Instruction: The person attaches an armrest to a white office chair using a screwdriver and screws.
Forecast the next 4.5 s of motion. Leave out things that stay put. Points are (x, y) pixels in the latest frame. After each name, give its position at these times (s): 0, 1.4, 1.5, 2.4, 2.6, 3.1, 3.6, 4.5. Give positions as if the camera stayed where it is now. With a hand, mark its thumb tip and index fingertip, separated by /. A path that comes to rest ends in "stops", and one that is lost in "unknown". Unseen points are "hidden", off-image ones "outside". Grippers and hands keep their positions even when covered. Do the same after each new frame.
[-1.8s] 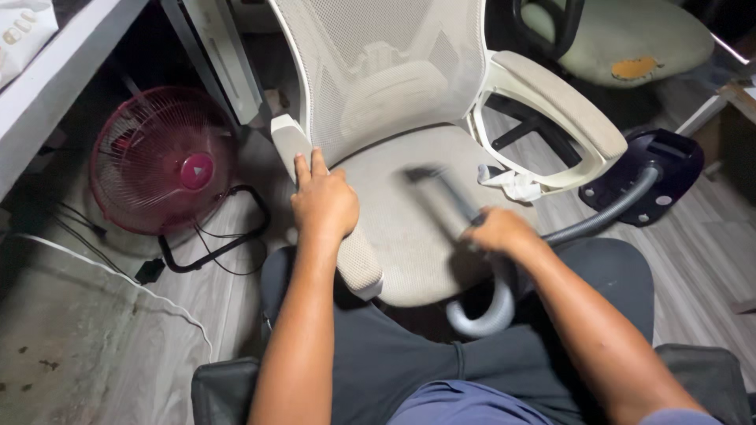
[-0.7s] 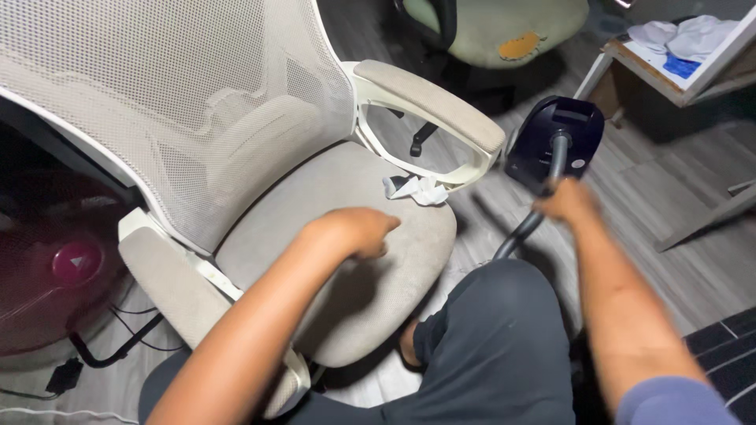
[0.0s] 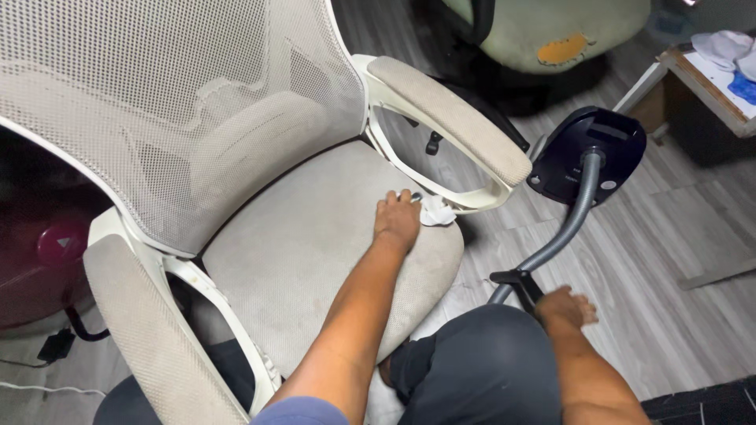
white mesh office chair: (283, 189) (367, 185) (377, 182) (385, 212) stops
white cleaning wipe: (432, 210) (451, 268) (486, 269) (510, 256) (479, 251) (526, 291) (485, 396) outside
small black-handled brush tool: (415, 197) hidden hidden hidden (505, 282) (540, 355) hidden hidden
left hand: (416, 227)/(415, 209) (373, 215)/(362, 212) (385, 214)/(371, 212) (441, 216)/(428, 210) (423, 202)/(409, 189) (402, 198)/(397, 216) (373, 239)/(386, 229) (384, 247)/(398, 240)
right hand: (550, 297)/(568, 291) (469, 334)/(419, 265) (492, 324)/(443, 257) (440, 194)/(457, 154) (438, 189)/(431, 174) (437, 234)/(426, 194) (447, 251)/(448, 235) (427, 259)/(430, 238)

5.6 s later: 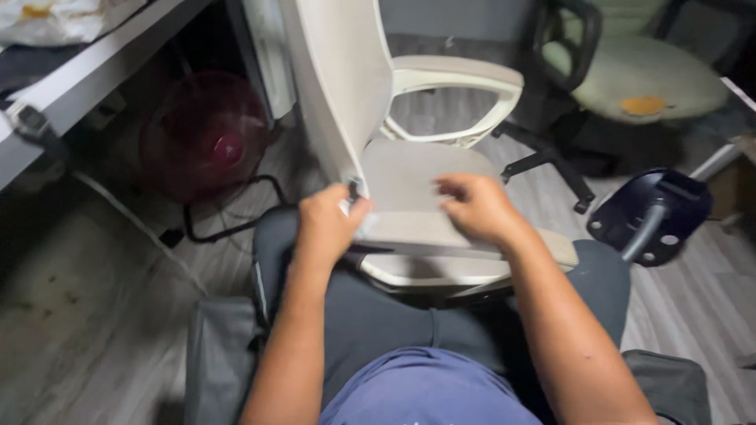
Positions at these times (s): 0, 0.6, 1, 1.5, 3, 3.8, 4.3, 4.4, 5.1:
white mesh office chair: (396, 163) (392, 159) (387, 160) (390, 154) (397, 151) (389, 153) (393, 148) stops
white cleaning wipe: (358, 217) (319, 207) (330, 194) hidden (353, 242) (341, 224) (337, 216) (309, 202) hidden
small black-handled brush tool: (353, 192) (321, 190) (354, 199) (337, 196) (338, 225) (333, 193) (336, 193) (310, 189) (327, 207)
left hand: (371, 203)/(353, 199) (345, 195)/(328, 191) (364, 210)/(354, 200) (355, 204)/(343, 196) (353, 220)/(336, 220) (353, 204)/(336, 198) (350, 199)/(336, 192) (335, 195)/(321, 192) (338, 209)/(328, 198)
right hand: (443, 204)/(433, 179) (440, 203)/(437, 194) (391, 215)/(391, 209) stops

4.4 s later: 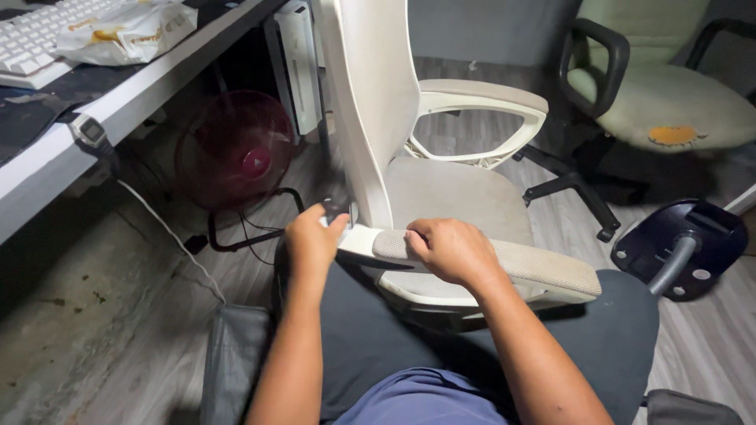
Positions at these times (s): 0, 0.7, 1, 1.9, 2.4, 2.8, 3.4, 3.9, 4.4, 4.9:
white cleaning wipe: (328, 222) hidden hidden hidden hidden hidden hidden (363, 243) (363, 249) (363, 265)
small black-handled brush tool: (331, 210) (346, 228) (347, 208) (344, 235) (351, 220) (354, 206) (365, 214) (366, 224) (362, 224) (351, 237)
left hand: (354, 217)/(341, 213) (356, 230)/(348, 220) (362, 222)/(354, 214) (357, 238)/(342, 226) (363, 227)/(348, 221) (373, 221)/(364, 211) (373, 218)/(357, 212) (375, 225)/(361, 217) (371, 227)/(357, 220) (361, 233)/(349, 229)

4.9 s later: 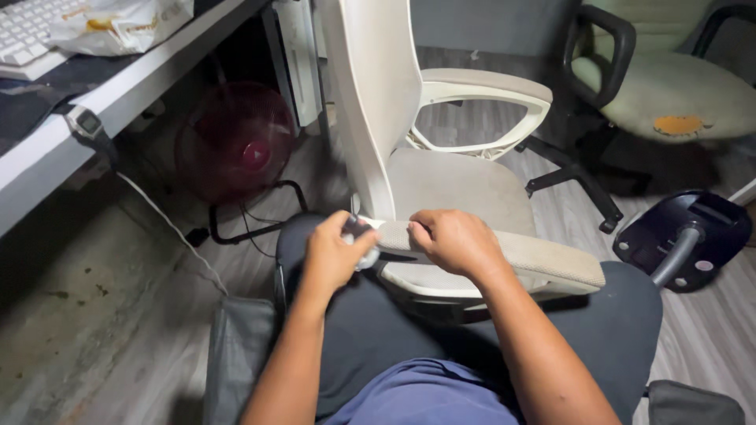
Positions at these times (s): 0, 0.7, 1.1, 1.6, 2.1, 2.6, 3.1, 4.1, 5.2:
white cleaning wipe: (365, 255) (325, 219) (341, 229) (362, 241) (358, 244) (353, 247) (341, 238) hidden (367, 217)
small black-handled brush tool: (353, 227) (328, 208) (338, 200) (366, 212) (370, 223) (349, 231) (340, 230) (397, 209) (415, 193)
left hand: (364, 223)/(351, 219) (349, 215)/(334, 208) (356, 217)/(349, 202) (377, 221)/(371, 206) (382, 226)/(372, 214) (361, 226)/(342, 222) (358, 226)/(343, 224) (410, 226)/(400, 206) (376, 217)/(389, 209)
right hand: (412, 227)/(414, 226) (413, 224)/(413, 224) (412, 226)/(412, 226) (411, 229)/(412, 226) (414, 227)/(414, 226) (413, 228)/(414, 227) (413, 227)/(414, 225) (408, 231)/(397, 196) (404, 204)/(408, 188)

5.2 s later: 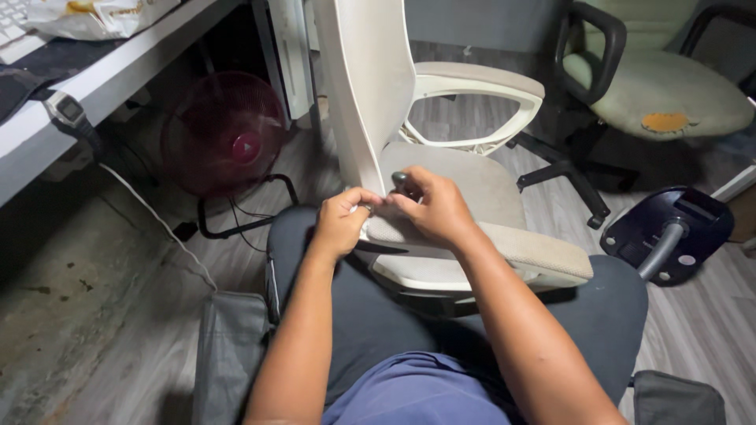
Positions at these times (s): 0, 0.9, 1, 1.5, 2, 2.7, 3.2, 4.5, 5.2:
small black-handled brush tool: (404, 185) (411, 187) (407, 195) (390, 204) (394, 211) (389, 207) (406, 192) (416, 190) (424, 214)
left hand: (366, 211)/(378, 202) (374, 210)/(382, 201) (376, 209)/(380, 202) (373, 200)/(370, 193) (356, 191)/(361, 185) (352, 191)/(359, 186) (376, 205)/(380, 197) (386, 218)/(390, 215) (391, 219)/(396, 212)
right hand: (393, 197)/(397, 181) (393, 200)/(400, 193) (392, 211)/(396, 203) (384, 219)/(382, 208) (386, 224)/(381, 215) (383, 220)/(379, 209) (395, 206)/(399, 199) (399, 204)/(405, 196) (410, 228)/(425, 217)

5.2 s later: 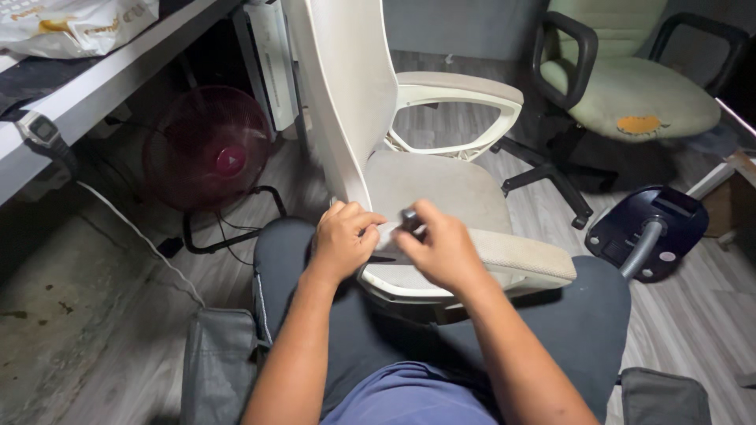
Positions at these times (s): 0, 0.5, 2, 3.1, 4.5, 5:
small black-handled brush tool: (411, 222) (437, 234) (404, 197) (434, 220) (463, 207) (429, 197)
right hand: (398, 236)/(412, 224) (432, 238)/(442, 232) (397, 215)/(410, 201) (426, 230)/(437, 212) (445, 221)/(458, 214) (417, 213)/(428, 200)

